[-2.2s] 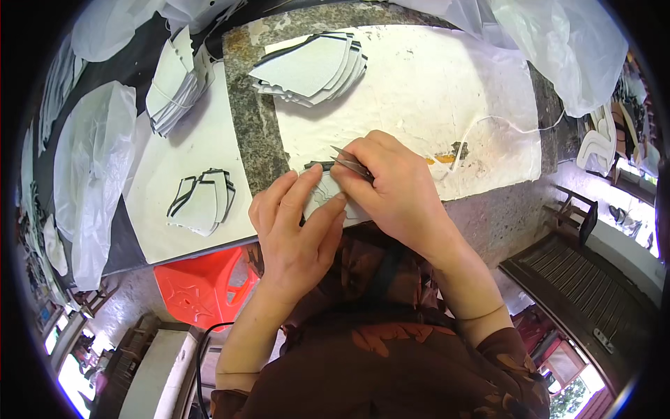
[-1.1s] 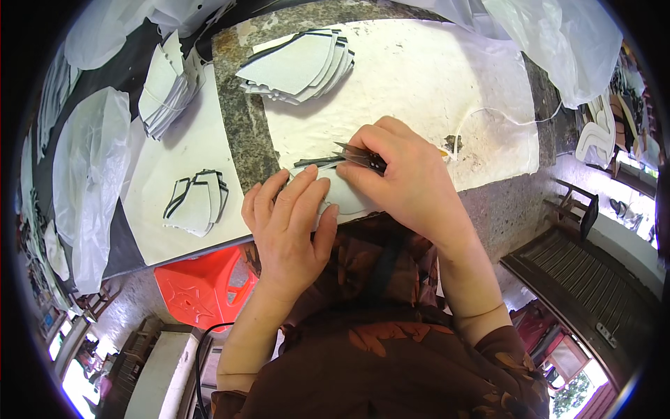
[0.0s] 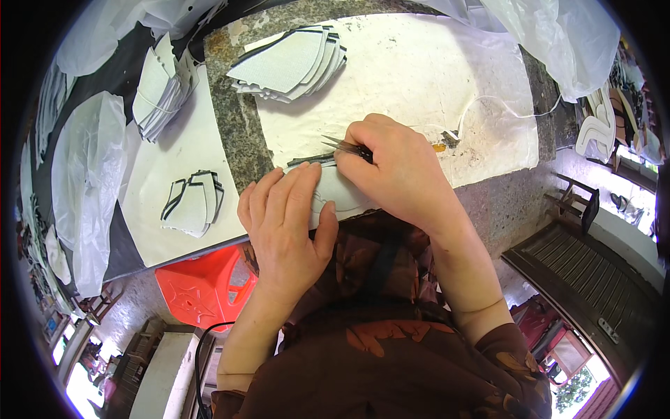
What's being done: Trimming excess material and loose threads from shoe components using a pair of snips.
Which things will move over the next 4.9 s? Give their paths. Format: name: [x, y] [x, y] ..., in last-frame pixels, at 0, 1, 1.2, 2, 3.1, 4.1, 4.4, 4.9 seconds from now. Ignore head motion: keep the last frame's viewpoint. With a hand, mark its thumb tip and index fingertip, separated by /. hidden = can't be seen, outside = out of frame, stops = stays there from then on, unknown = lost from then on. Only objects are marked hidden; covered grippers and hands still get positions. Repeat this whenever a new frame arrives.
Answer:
black thread snips: [351, 148] [374, 156] [376, 157] [391, 156] [392, 163] [378, 164] [378, 163] [365, 157]
thin white tape strip: [465, 107] [468, 105] [469, 105] [469, 103] [473, 105] [476, 116] [476, 116] [468, 115]
right hand: [346, 153]/[357, 152] [362, 159]/[374, 159] [367, 159]/[377, 159] [378, 162]/[389, 157] [375, 177]/[378, 155] [374, 180]/[361, 153] [377, 179]/[362, 152] [372, 179]/[354, 149]

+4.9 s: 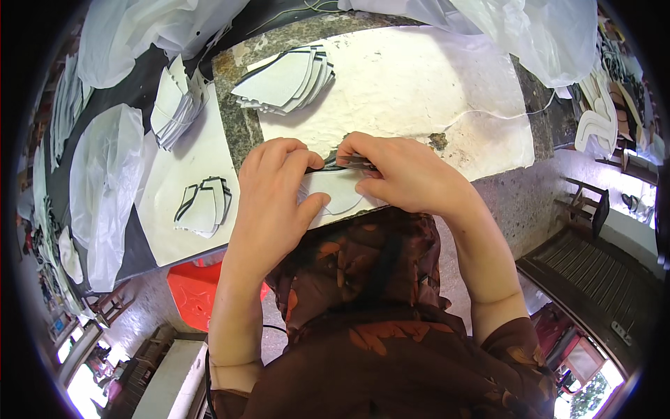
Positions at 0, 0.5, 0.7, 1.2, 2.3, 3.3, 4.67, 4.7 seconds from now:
black thread snips: [358, 162] [365, 165] [365, 165] [361, 164] [367, 160] [398, 177] [374, 190] [374, 190]
thin white tape strip: [453, 117] [456, 118] [457, 119] [456, 121] [456, 119] [484, 114] [476, 125] [476, 127]
pale shoe panel with black edging: [333, 189] [333, 189] [333, 189] [338, 189] [333, 191] [313, 221] [338, 210] [338, 210]
left hand: [320, 196]/[315, 164] [318, 199]/[318, 172] [318, 197]/[324, 168] [320, 198]/[320, 170] [324, 188]/[312, 177] [320, 210]/[315, 213] [337, 196]/[338, 185] [337, 197]/[338, 186]
right hand: [366, 183]/[348, 156] [364, 183]/[346, 155] [365, 186]/[346, 158] [364, 184]/[347, 157] [354, 179]/[357, 166] [373, 188]/[362, 181] [380, 201]/[363, 181] [379, 201]/[364, 182]

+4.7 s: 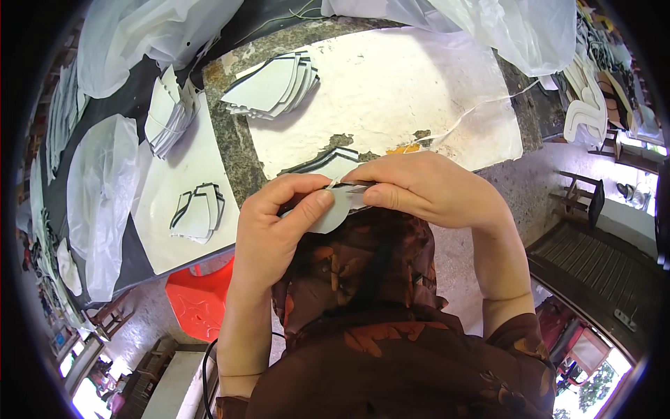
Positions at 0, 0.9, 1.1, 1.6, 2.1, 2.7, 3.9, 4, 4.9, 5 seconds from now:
black thread snips: [361, 188] [359, 188] [360, 187] [360, 186] [381, 173] [377, 170] [353, 172] [364, 172] [365, 214] [370, 207]
thin white tape strip: [459, 120] [458, 117] [458, 118] [459, 117] [464, 120] [441, 119] [422, 129] [421, 135] [430, 141] [430, 137]
pale shoe panel with black edging: [328, 209] [335, 215] [340, 216] [342, 215] [341, 222] [314, 229] [194, 214] stops
left hand: [325, 196]/[326, 186] [339, 200]/[340, 191] [345, 200]/[347, 190] [347, 196]/[350, 187] [347, 208]/[338, 167] [289, 213]/[297, 221] [215, 216]/[170, 192] [228, 214]/[190, 178] [317, 231]/[315, 229] [319, 229]/[315, 224]
right hand: [367, 198]/[352, 181] [357, 203]/[353, 186] [359, 203]/[352, 183] [359, 201]/[353, 182] [355, 197]/[358, 193] [347, 192]/[356, 196] [333, 194]/[324, 187] [345, 193]/[333, 187] [331, 229]/[331, 204] [334, 223]/[333, 209]

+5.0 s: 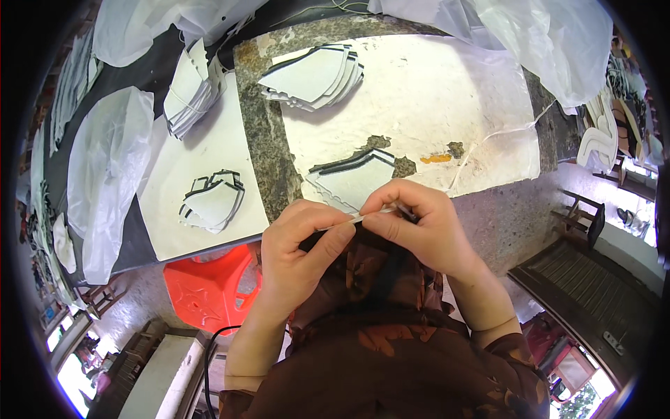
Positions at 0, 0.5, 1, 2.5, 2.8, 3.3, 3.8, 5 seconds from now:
black thread snips: [403, 213] [360, 164] [351, 169] [368, 159] [367, 159] [377, 159] [392, 158] [372, 153]
thin white tape strip: [469, 152] [466, 144] [466, 143] [470, 141] [472, 140] [474, 135] [479, 133] [484, 121]
left hand: [349, 230]/[346, 225] [339, 219]/[338, 198] [338, 217]/[339, 199] [339, 215]/[332, 188] [338, 214]/[333, 176] [336, 213]/[338, 174] [338, 216]/[348, 175] [344, 212]/[349, 171]
right hand: [365, 225]/[365, 211] [338, 173]/[343, 166] [343, 175]/[349, 166] [362, 163]/[364, 154] [361, 164]/[364, 154] [369, 161]/[373, 154] [381, 161]/[384, 151] [378, 158]/[379, 148]

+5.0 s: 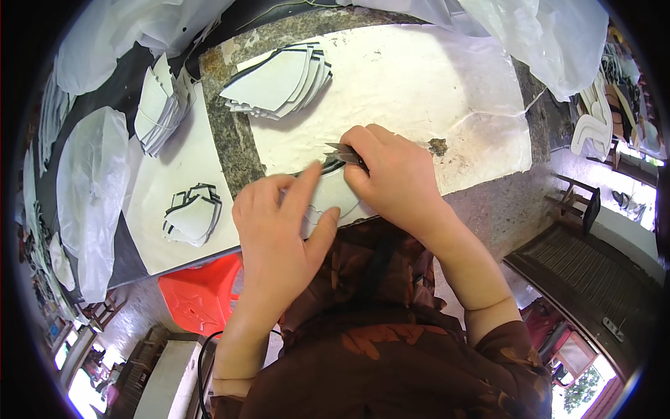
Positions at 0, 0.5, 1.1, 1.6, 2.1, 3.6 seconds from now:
black thread snips: [348, 156] [357, 161] [364, 167] [362, 167] [367, 188] [369, 188]
pale shoe panel with black edging: [331, 193] [331, 193] [331, 193] [338, 197] [329, 223] [337, 218]
left hand: [322, 220]/[324, 177] [323, 204]/[303, 177] [321, 205]/[296, 173] [327, 204]/[304, 210] [328, 219]/[320, 207] [331, 209]/[328, 190]
right hand: [355, 161]/[355, 150] [355, 176]/[351, 154] [362, 188]/[346, 156] [360, 192]/[343, 164] [355, 209]/[356, 198] [366, 207]/[355, 172]

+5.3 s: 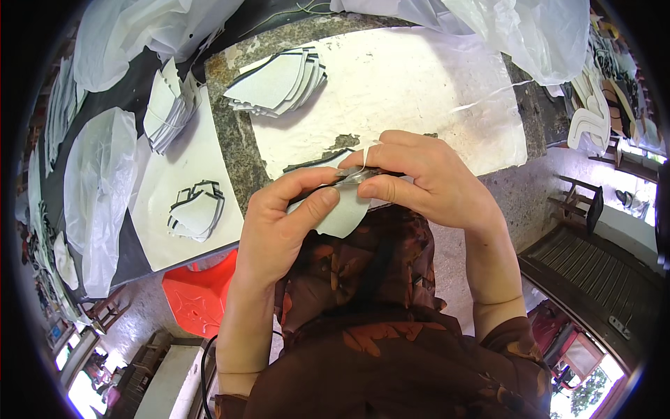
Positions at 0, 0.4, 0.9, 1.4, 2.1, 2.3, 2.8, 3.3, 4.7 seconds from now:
black thread snips: [362, 174] [358, 171] [394, 150] [375, 161] [354, 246] [356, 257] [377, 196] [320, 165] [330, 152]
thin white tape strip: [473, 104] [473, 104] [462, 111] [442, 114] [431, 144] [436, 150] [451, 134] [443, 126] [450, 121]
pale shoe panel with black edging: [337, 209] [339, 206] [342, 203] [332, 225] [196, 214] stops
left hand: [338, 194]/[339, 174] [336, 193]/[337, 173] [251, 174]/[290, 158] [293, 228]/[277, 165] [255, 222]/[254, 179] [300, 223]/[299, 193] [319, 222]/[319, 209] [325, 213]/[323, 195] [322, 211]/[323, 189]
right hand: [362, 191]/[351, 162] [359, 183]/[354, 165] [363, 176]/[368, 177] [342, 191]/[347, 190] [351, 244]/[322, 240] [359, 253]/[326, 249] [340, 208]/[341, 203] [313, 173]/[324, 171] [323, 159]/[337, 156]

